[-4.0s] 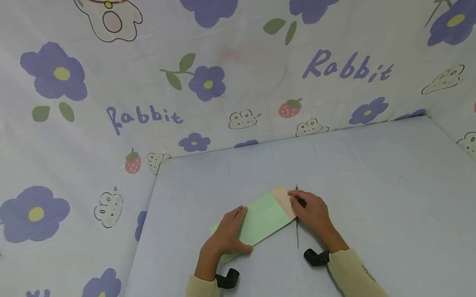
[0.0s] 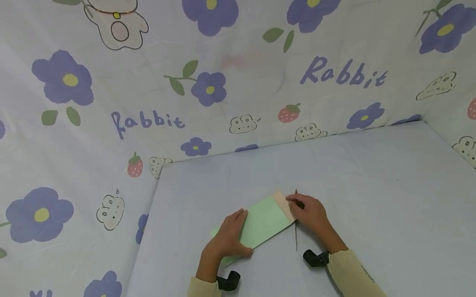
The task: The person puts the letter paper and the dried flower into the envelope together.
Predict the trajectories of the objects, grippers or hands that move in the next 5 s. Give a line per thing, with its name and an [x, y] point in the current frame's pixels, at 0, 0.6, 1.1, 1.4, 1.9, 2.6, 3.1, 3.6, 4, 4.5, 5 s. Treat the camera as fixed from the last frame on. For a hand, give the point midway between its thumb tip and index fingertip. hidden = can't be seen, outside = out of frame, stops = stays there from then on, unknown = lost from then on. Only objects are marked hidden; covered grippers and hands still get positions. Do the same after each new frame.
dried flower sprig: [296, 219] [294, 220] [293, 220] [293, 220] [292, 220] [292, 220] [292, 220] [293, 220] [292, 220] [300, 216] [313, 203]
right hand: [288, 196] [287, 197] [285, 198] [285, 198] [284, 199] [281, 201] [281, 201] [281, 200] [282, 200] [294, 195] [307, 183]

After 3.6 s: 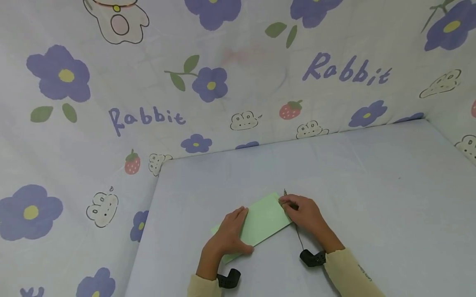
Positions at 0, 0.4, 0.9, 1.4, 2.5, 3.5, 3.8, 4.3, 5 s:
dried flower sprig: [294, 218] [293, 218] [301, 214] [314, 201] [296, 193] [294, 195] stops
right hand: [282, 198] [283, 198] [295, 193] [309, 181] [306, 179] stops

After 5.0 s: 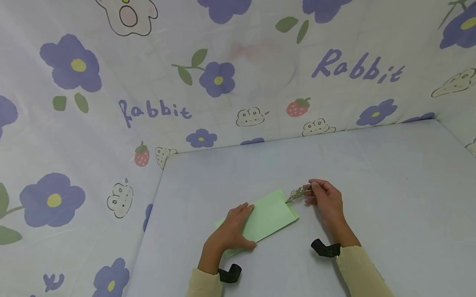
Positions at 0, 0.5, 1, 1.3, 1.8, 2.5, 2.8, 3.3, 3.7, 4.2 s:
right hand: [308, 178] [308, 180] [306, 181] [305, 182] [304, 183] [304, 182] [304, 184] [303, 184] stops

